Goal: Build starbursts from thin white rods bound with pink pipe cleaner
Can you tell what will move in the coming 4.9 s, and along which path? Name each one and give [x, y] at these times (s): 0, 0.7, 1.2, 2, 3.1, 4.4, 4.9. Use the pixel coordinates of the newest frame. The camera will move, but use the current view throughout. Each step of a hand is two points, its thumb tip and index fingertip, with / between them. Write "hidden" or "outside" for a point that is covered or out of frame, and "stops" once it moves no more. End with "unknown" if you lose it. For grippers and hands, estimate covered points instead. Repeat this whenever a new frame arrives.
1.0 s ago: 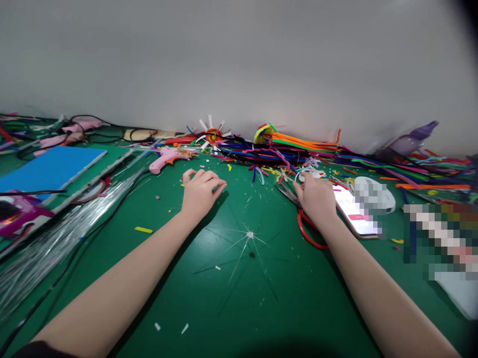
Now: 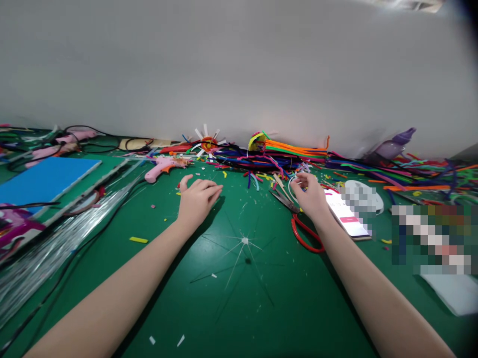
pink pipe cleaner: hidden [342, 256] [342, 256] [340, 254] [261, 206] [261, 202] [262, 200]
left hand: [220, 191]/[223, 191] [219, 191]/[218, 195] [222, 193]/[222, 192] [218, 191]/[224, 190] [266, 214]/[260, 215] [253, 203]/[243, 214] [252, 200]/[239, 215]
right hand: [293, 183]/[296, 176] [331, 172]/[327, 171] [323, 196]/[324, 195] [323, 198]/[320, 198] [273, 217]/[268, 215] [277, 203]/[274, 205] [280, 204]/[274, 202]

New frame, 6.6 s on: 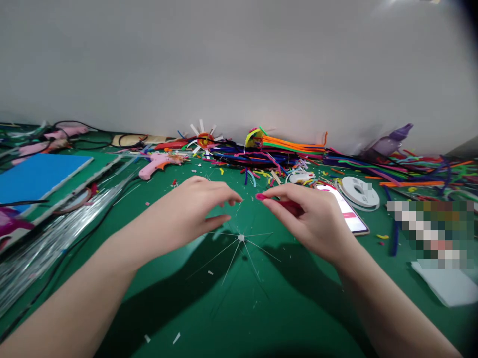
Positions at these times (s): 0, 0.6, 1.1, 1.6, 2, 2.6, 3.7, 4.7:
white rod starburst: [241, 238] [246, 238] [243, 209] [228, 180] [231, 189] [243, 196] [248, 203] [244, 202]
pink pipe cleaner: [261, 197] [268, 190] [295, 170] [305, 168] [312, 160] [247, 195] [250, 202] [248, 202]
left hand: [233, 219]/[243, 208] [238, 248]/[246, 241] [244, 220]/[249, 218] [228, 179]/[230, 176] [236, 185]/[238, 186] [245, 192]/[247, 192] [251, 201]/[251, 204] [247, 199]/[244, 206]
right hand: [268, 204]/[262, 201] [274, 197]/[269, 193] [294, 183]/[291, 177] [313, 177]/[310, 169] [316, 167]/[312, 161] [256, 203]/[246, 199] [254, 201]/[250, 205] [253, 204]/[250, 200]

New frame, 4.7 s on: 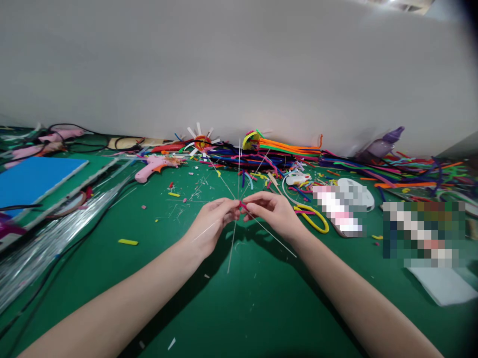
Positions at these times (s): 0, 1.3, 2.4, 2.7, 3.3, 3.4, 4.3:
white rod starburst: [240, 205] [243, 211] [247, 211] [248, 212] [239, 205] [235, 202] [226, 200]
pink pipe cleaner: [243, 205] [261, 219] [264, 225] [265, 226] [260, 214] [254, 208] [246, 204]
left hand: [242, 201]/[240, 208] [247, 210]/[239, 220] [251, 210]/[243, 225] [252, 212]/[244, 226] [243, 204]/[236, 217] [238, 201]/[232, 214] [229, 196]/[225, 204]
right hand: [249, 206]/[246, 203] [264, 192]/[258, 186] [255, 199]/[253, 201] [254, 200]/[252, 202] [263, 196]/[259, 190] [262, 203]/[256, 192] [244, 217]/[241, 195]

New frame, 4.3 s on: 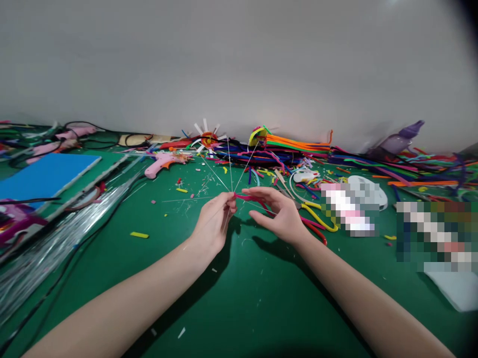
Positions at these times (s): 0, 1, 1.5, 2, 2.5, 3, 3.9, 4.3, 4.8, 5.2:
white rod starburst: [232, 196] [249, 202] [255, 198] [251, 203] [249, 203] [251, 204] [257, 211] stops
pink pipe cleaner: [252, 200] [261, 207] [257, 198] [253, 203] [252, 204] [253, 204] [258, 212] stops
left hand: [236, 192]/[232, 200] [251, 205]/[255, 208] [253, 201]/[260, 204] [253, 199]/[258, 215] [251, 200]/[254, 212] [255, 206]/[256, 214] [260, 215]/[263, 221] [259, 212]/[260, 222] [261, 212]/[259, 223] [262, 214]/[261, 224]
right hand: [251, 214]/[248, 190] [252, 205]/[250, 203] [260, 197]/[258, 198] [253, 204]/[254, 208] [254, 206]/[255, 201] [258, 204]/[255, 206] [260, 206]/[260, 209] [259, 206]/[258, 207] [261, 204]/[257, 201] [260, 210]/[256, 210]

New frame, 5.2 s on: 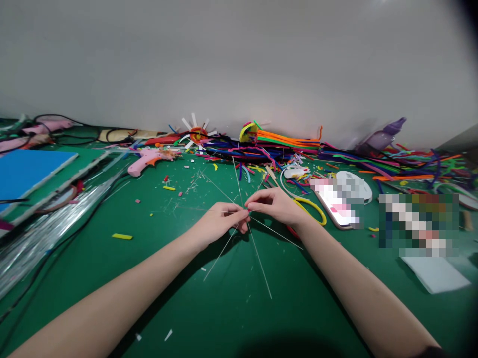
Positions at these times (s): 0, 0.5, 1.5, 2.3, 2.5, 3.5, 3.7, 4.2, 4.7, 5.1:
white rod starburst: [246, 211] [247, 210] [247, 211] [245, 210] [245, 210] [249, 215] [245, 211] [233, 197] [218, 189] [216, 188]
pink pipe cleaner: [247, 209] [249, 210] [248, 210] [248, 209] [248, 209] [252, 212] [254, 204] [251, 190] [236, 199] [232, 199]
left hand: [252, 211]/[251, 221] [251, 208]/[252, 217] [252, 214]/[247, 220] [250, 208]/[249, 218] [250, 210]/[248, 220] [253, 215]/[252, 226] [250, 210]/[248, 221] [237, 196]/[235, 207] [221, 188]/[222, 199] [218, 187]/[218, 197]
right hand: [249, 207]/[246, 207] [250, 205]/[248, 205] [250, 209]/[248, 211] [250, 208]/[247, 208] [251, 208]/[247, 207] [252, 216]/[251, 215] [253, 210]/[248, 204] [254, 193]/[251, 191] [243, 207]/[234, 201] [241, 213]/[230, 200]

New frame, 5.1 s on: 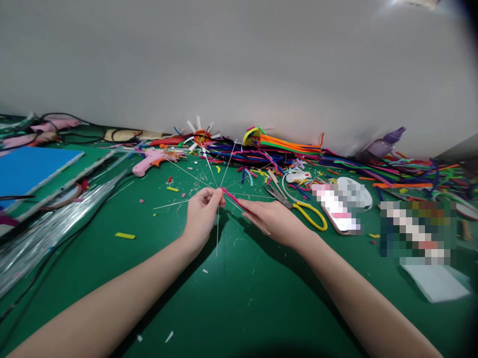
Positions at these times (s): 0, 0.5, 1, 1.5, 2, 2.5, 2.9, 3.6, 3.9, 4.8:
white rod starburst: [221, 191] [224, 197] [231, 202] [235, 208] [240, 213] [238, 205] [241, 205] stops
pink pipe cleaner: [236, 202] [237, 202] [246, 208] [250, 207] [245, 213] [243, 205] stops
left hand: [223, 189]/[223, 200] [229, 194]/[225, 205] [236, 199]/[231, 209] [238, 204]/[229, 213] [242, 210]/[235, 222] [240, 202]/[234, 213] [244, 205]/[238, 216] [240, 203]/[237, 213] [241, 202]/[237, 213] [245, 204]/[243, 214]
right hand: [245, 216]/[234, 203] [256, 212]/[247, 210] [263, 210]/[256, 211] [263, 216]/[258, 209] [253, 217]/[249, 214] [249, 212]/[250, 212] [247, 211]/[242, 201] [247, 216]/[250, 210] [245, 213]/[246, 208] [247, 209]/[245, 207]

